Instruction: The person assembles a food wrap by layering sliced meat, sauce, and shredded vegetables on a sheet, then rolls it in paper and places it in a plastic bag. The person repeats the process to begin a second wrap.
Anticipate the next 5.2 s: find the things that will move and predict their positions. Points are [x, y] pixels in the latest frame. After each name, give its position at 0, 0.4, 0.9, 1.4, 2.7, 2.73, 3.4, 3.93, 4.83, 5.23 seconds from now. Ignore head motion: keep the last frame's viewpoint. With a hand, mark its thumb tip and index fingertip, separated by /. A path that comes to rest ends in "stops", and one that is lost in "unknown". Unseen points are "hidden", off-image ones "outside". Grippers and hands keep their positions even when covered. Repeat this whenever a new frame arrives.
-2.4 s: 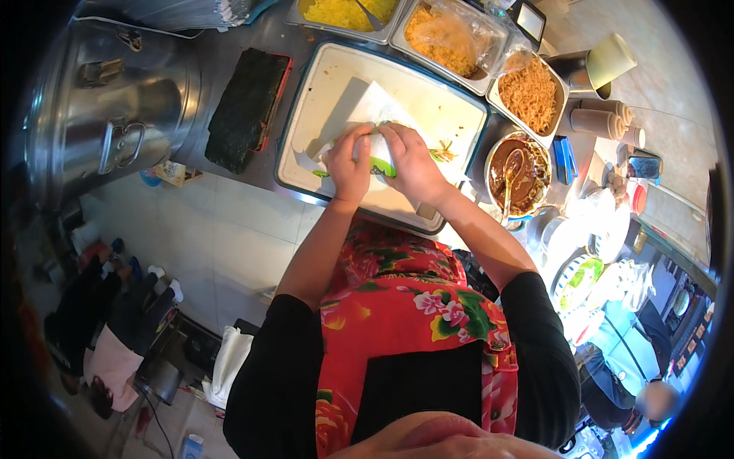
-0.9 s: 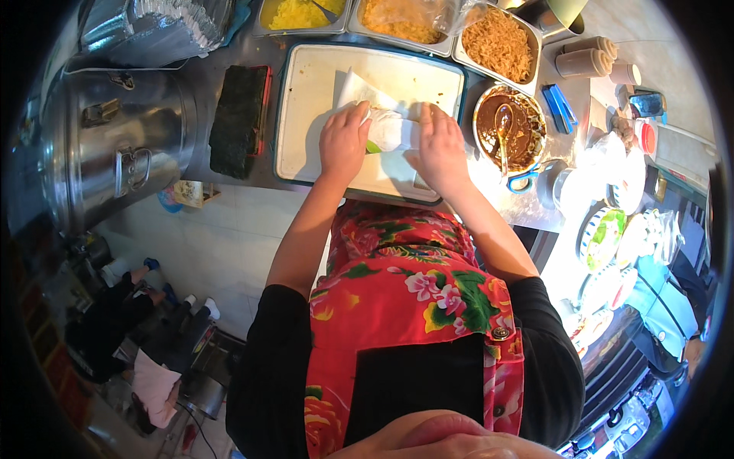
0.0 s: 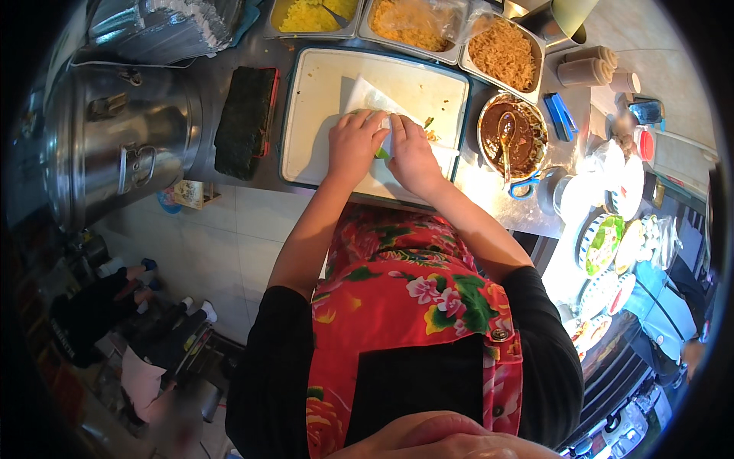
food wrap in white and green paper: [383, 138] [384, 142] [391, 137] [375, 134] [362, 109] [361, 107] [359, 119] [327, 143] [325, 211] [344, 185]
left hand: [385, 132]/[384, 113] [382, 128]/[386, 116] [387, 126]/[390, 116] [388, 125]/[383, 109] [369, 128]/[354, 94] [369, 131]/[354, 96] [372, 135]/[350, 76] [347, 148]/[338, 133] [309, 227]/[303, 131] [322, 201]/[335, 102]
right hand: [395, 155]/[394, 115] [394, 151]/[387, 121] [434, 146]/[428, 144] [388, 144]/[384, 116] [375, 118]/[363, 95] [376, 120]/[363, 97] [372, 132]/[356, 100] [344, 166]/[345, 122] [349, 189]/[340, 171] [357, 158]/[353, 154]

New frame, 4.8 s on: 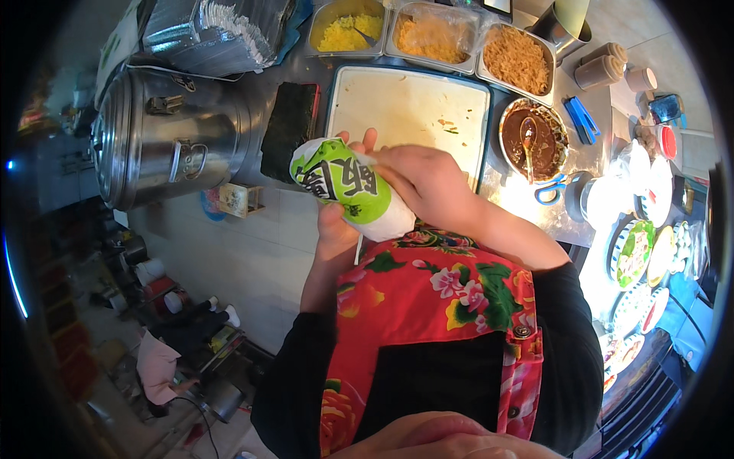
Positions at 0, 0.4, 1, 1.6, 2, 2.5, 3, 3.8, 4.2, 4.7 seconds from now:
food wrap in white and green paper: [351, 187] [367, 166] [386, 168] [390, 155] [390, 127] [388, 132] [389, 139] [389, 139] [389, 139] hidden
left hand: [338, 207]/[337, 131] [350, 183]/[365, 107] [362, 178]/[392, 117] [389, 149]/[383, 123] [336, 145]/[329, 134] [343, 161]/[337, 146] [350, 186]/[345, 171] [369, 174]/[369, 159] [372, 168]/[373, 152] [389, 163]/[399, 147]
right hand: [375, 178]/[367, 162] [382, 152]/[380, 150] [396, 145]/[393, 147] [401, 150]/[391, 138] [401, 146]/[405, 105] [399, 156]/[401, 111] unknown

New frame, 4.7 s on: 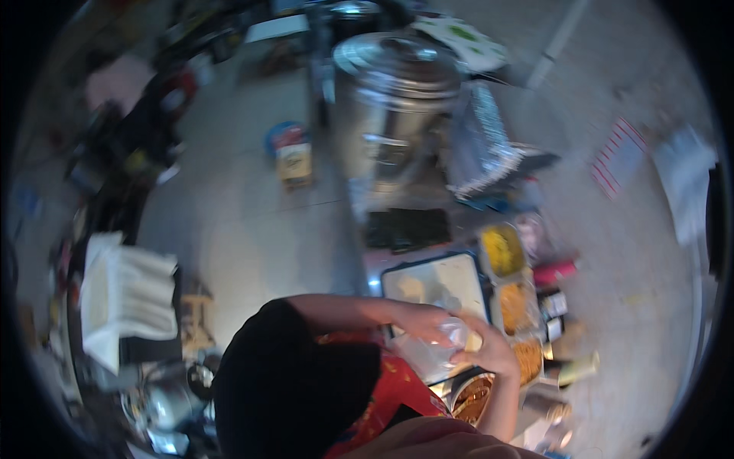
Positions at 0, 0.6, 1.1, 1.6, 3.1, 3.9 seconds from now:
clear plastic bag: [442, 342] [433, 318] [415, 301] [440, 314] [376, 293] [419, 335]
left hand: [448, 343]/[454, 341] [428, 303]/[441, 292] [422, 282]/[418, 262] [426, 305]/[421, 297] [340, 267]/[351, 238] [435, 296]/[455, 294]
right hand: [455, 356]/[460, 329] [464, 327]/[463, 329] [458, 312]/[450, 312] [437, 304]/[434, 293] [429, 314]/[461, 295] [440, 323]/[471, 296]

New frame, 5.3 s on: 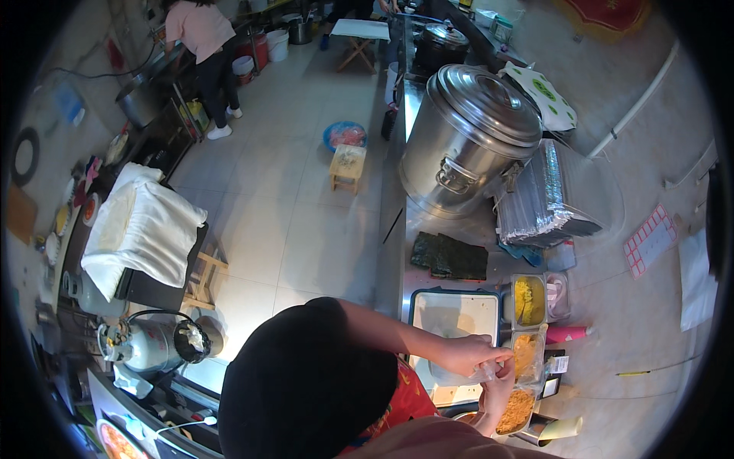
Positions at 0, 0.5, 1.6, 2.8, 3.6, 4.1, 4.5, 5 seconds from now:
clear plastic bag: [468, 369] [446, 355] hidden hidden hidden hidden hidden hidden
left hand: [480, 368]/[510, 353] [443, 341]/[437, 345] [406, 406]/[412, 414] [383, 413]/[388, 410] [459, 373]/[460, 373] [462, 386]/[468, 386] [441, 390]/[441, 390] outside
right hand: [481, 364]/[496, 357] [481, 349]/[489, 346] unknown

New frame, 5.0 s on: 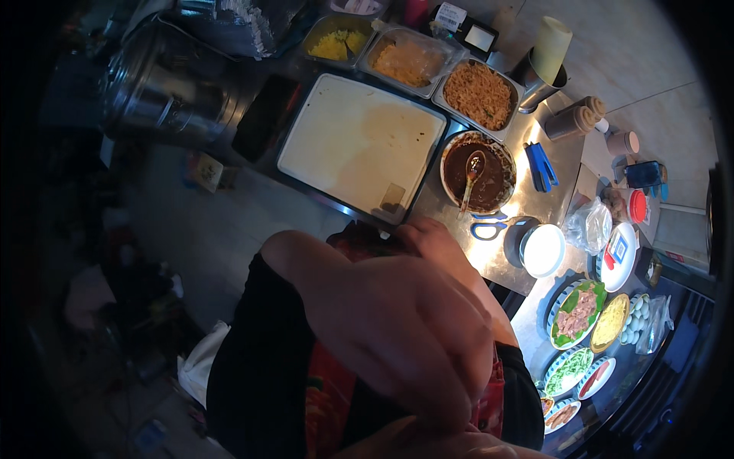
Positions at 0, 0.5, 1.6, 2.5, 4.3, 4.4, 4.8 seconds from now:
white paper sheet with green logos: hidden hidden hidden outside [151, 4] stops
left hand: [423, 423]/[449, 425] [443, 71]/[440, 63] [336, 199]/[340, 190] [163, 6]/[160, 4] stops
right hand: [412, 247]/[401, 231] [396, 229]/[396, 210] [363, 89]/[340, 78] [278, 130]/[274, 126] [303, 152]/[299, 147] [303, 153]/[299, 149] [305, 162]/[301, 156]

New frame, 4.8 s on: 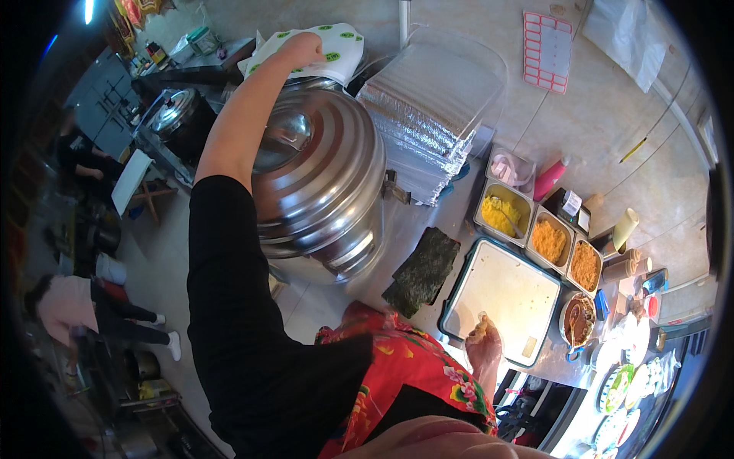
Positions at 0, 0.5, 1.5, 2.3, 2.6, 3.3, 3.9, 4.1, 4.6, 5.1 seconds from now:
white paper sheet with green logos: [310, 50] [305, 52] [306, 49] [396, 256] [430, 270] [505, 300] [507, 297] [497, 291] [361, 247] hidden
large steel pot lid: [304, 163] [304, 163] [304, 163] [304, 163] [304, 163] [304, 163] [297, 162] [285, 134] [221, 184] [237, 207]
left hand: [320, 62]/[318, 59] [325, 55]/[324, 54] [324, 51]/[321, 48] [393, 310]/[439, 273] [416, 278]/[430, 261] [467, 268]/[466, 257] [275, 130]/[294, 107] [243, 101]/[250, 79] [207, 151]/[205, 134] [209, 166]/[208, 148]
right hand: [489, 321]/[484, 315] [485, 316]/[482, 313] [484, 318]/[481, 311] [459, 269]/[484, 211] [481, 308]/[476, 286] [493, 309]/[504, 293] [471, 304]/[471, 296] [460, 284]/[459, 274] [330, 191]/[326, 182] [305, 225]/[307, 227]

